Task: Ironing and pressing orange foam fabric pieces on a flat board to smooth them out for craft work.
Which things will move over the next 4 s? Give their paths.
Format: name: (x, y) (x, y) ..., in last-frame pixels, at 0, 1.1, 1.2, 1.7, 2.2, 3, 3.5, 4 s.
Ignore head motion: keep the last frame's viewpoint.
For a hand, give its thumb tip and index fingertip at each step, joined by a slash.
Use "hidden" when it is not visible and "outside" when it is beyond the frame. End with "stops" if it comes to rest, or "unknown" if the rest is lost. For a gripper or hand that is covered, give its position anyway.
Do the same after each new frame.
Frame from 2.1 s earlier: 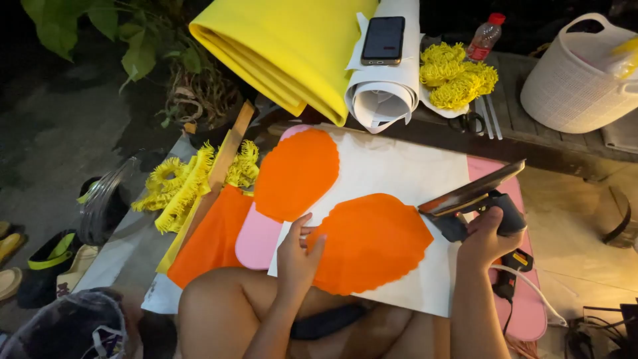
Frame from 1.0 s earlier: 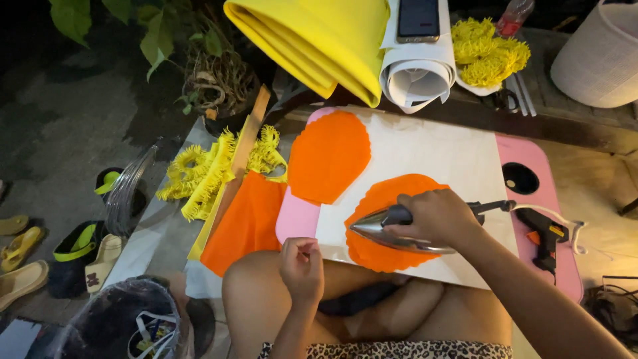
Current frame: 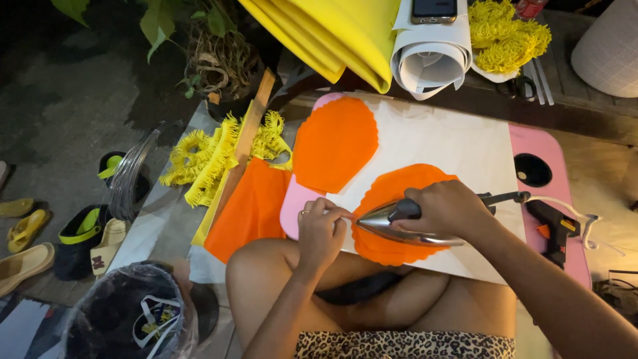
clothes iron with dark handle: (409, 221) (415, 233) (416, 235) (417, 246) (431, 230) (413, 207) (418, 187) (435, 161)
left hand: (341, 221)/(351, 222) (354, 229)/(349, 227) (360, 230)/(350, 227) (364, 232)/(349, 226) (344, 227)/(343, 227) (380, 276)/(385, 251) (378, 276)/(383, 253) (379, 281)/(386, 254)
right hand: (401, 223)/(419, 209) (409, 246)/(416, 222) (408, 250)/(416, 225) (409, 255)/(424, 238) (426, 239)/(426, 214) (397, 211)/(422, 193) (401, 188)/(425, 171) (419, 163)/(443, 148)

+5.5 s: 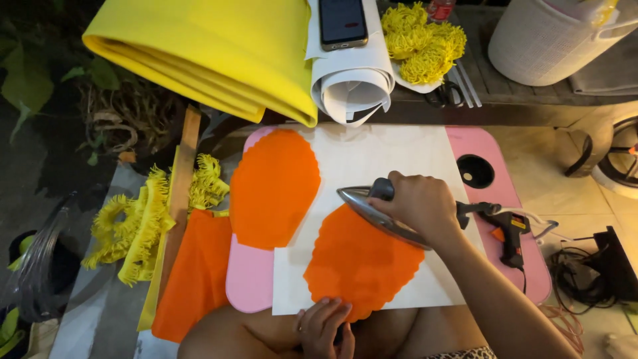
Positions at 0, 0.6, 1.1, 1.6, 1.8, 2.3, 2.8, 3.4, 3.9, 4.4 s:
clothes iron with dark handle: (394, 209) (409, 187) (375, 257) (390, 209) (396, 197) (479, 186) (484, 194) stops
orange scalloped foam petal: (363, 258) (363, 258) (363, 258) (363, 258) (363, 258) (363, 258) (378, 268) (391, 236) (342, 254) (349, 268)
left hand: (350, 326)/(347, 306) (348, 332)/(350, 309) (350, 329)/(352, 308) (351, 331)/(353, 309) (352, 335)/(353, 313) (344, 339)/(352, 316) (345, 326)/(344, 306) (350, 231)/(347, 223) (302, 267)/(300, 253) (338, 277)/(320, 249)
right hand: (371, 203)/(404, 191) (384, 191)/(405, 171) (354, 253)/(382, 235) (367, 201)/(398, 188) (376, 189)/(401, 176) (499, 178)/(506, 182) (512, 197)/(512, 196) stops

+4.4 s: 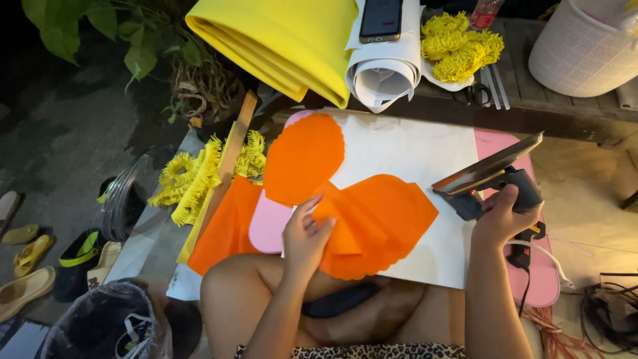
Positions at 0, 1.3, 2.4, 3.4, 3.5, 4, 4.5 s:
clothes iron with dark handle: (490, 179) (487, 176) (355, 242) (357, 241) (356, 242) (359, 251) (371, 252)
orange scalloped foam petal: (344, 221) (372, 224) (350, 224) stops
left hand: (332, 225)/(321, 200) (329, 240)/(332, 227) (267, 270)/(267, 260) (297, 236)/(309, 232) (299, 237)/(309, 233) (301, 235)/(309, 233) (315, 236)/(314, 232)
right hand: (516, 186)/(520, 188) (508, 181)/(517, 181) (344, 245)/(363, 228) (351, 248)/(363, 227) (350, 252)/(364, 232) (353, 263)/(358, 242) (362, 263)/(360, 241)

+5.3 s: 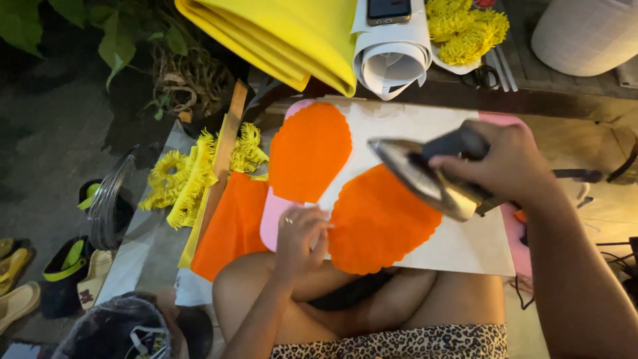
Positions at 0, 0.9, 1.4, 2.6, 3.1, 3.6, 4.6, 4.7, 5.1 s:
clothes iron with dark handle: (439, 172) (409, 183) (421, 175) (421, 172) (396, 201) (412, 187) (469, 135) (471, 137) (478, 138)
left hand: (325, 233)/(331, 227) (349, 274)/(354, 249) (350, 281)/(355, 252) (347, 279)/(353, 252) (345, 279)/(352, 253) (343, 279)/(351, 253) (358, 281)/(354, 256) (358, 277)/(353, 255) (351, 266)/(353, 258)
right hand: (442, 167)/(451, 148) (387, 181)/(415, 172) (402, 166)/(428, 157) (405, 163)/(434, 159) (380, 199)/(405, 187) (392, 181)/(420, 174) (464, 148)/(476, 149) (465, 148)/(475, 148) (473, 170)/(507, 146)

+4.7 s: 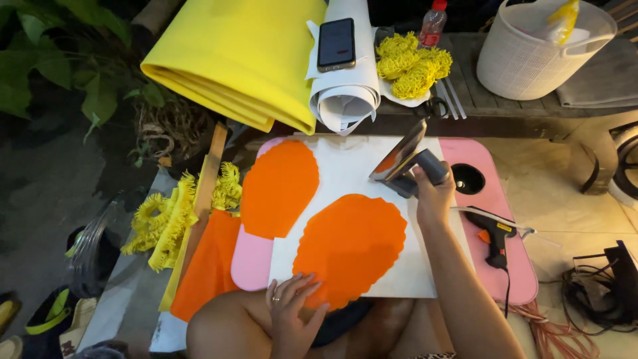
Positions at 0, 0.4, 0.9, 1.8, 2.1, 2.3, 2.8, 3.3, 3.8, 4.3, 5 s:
orange scalloped foam petal: (349, 250) (349, 250) (330, 264) (459, 314) (463, 316) (461, 319) (458, 319) (382, 229) (388, 225) (387, 234) (276, 217)
left hand: (328, 307)/(321, 284) (317, 296)/(319, 287) (286, 292)/(284, 281) (430, 286)/(457, 273) (427, 286)/(455, 278) (417, 286)/(446, 278) (417, 298)/(418, 296) (330, 209)/(334, 207) (327, 207)/(334, 199) (328, 217)/(328, 203) (260, 192)/(261, 181)
right hand: (418, 171)/(427, 170) (425, 191)/(452, 166) (376, 276)/(371, 269) outside (509, 351)/outside outside (504, 355)/(489, 333) (419, 294)/(422, 267) (422, 297)/(424, 277) (427, 302)/(427, 279) (440, 314)/(431, 304)

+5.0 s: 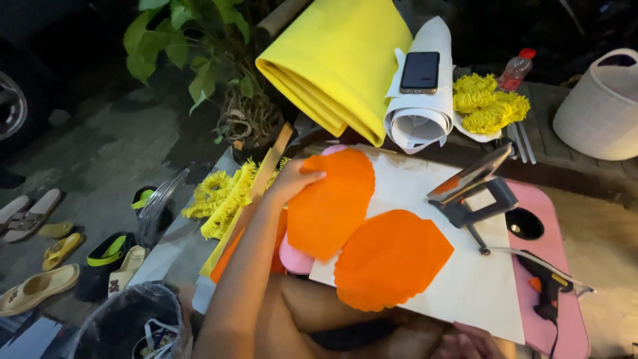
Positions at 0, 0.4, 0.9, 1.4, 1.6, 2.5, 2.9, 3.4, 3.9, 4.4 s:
clothes iron with dark handle: (474, 192) (474, 192) (474, 192) (474, 192) (474, 192) (474, 192) (474, 192) (474, 192) (459, 169) (392, 257)
orange scalloped foam petal: (327, 204) (333, 186) stops
orange scalloped foam petal: (392, 258) (392, 258) (392, 258) (389, 245) (399, 239) (431, 236) (425, 239) (398, 245) (394, 257) (392, 250)
left hand: (320, 177)/(321, 169) (320, 155)/(313, 145) (319, 291)/(324, 285) (340, 295)/(337, 273) (371, 271)/(348, 214) (390, 286)/(390, 285) (387, 288)/(386, 289) (379, 290)/(383, 294) (370, 301)/(376, 309) (373, 300)/(376, 311)
right hand: (466, 340)/(458, 329) (464, 345)/(462, 334) (370, 304)/(365, 294) (417, 254)/(415, 245) (443, 247)/(445, 237) (497, 206)/(504, 201) (493, 206)/(500, 201) (477, 198)/(489, 193) (473, 173)/(484, 168) (382, 260)/(393, 245)

